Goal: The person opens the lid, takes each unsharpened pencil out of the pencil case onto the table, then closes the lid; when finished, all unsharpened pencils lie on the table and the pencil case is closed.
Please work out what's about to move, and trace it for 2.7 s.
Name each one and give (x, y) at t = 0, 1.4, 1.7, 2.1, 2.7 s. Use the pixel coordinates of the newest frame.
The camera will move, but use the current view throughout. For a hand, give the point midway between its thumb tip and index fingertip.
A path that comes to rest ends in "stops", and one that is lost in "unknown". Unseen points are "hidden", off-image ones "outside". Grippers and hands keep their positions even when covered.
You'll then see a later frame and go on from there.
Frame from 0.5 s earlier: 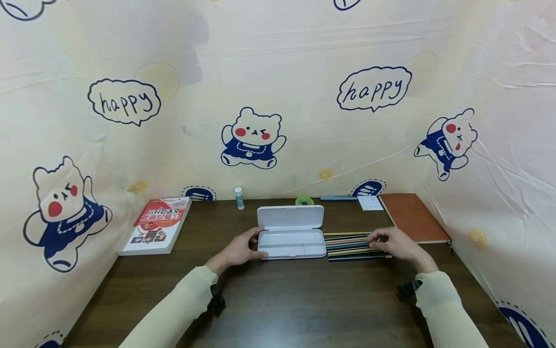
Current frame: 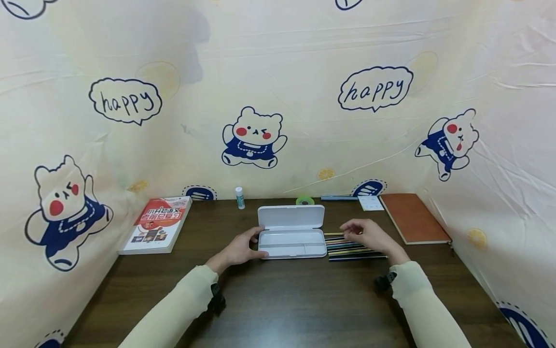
right hand: (334, 233) (317, 219) (315, 224) (314, 229) (311, 240)

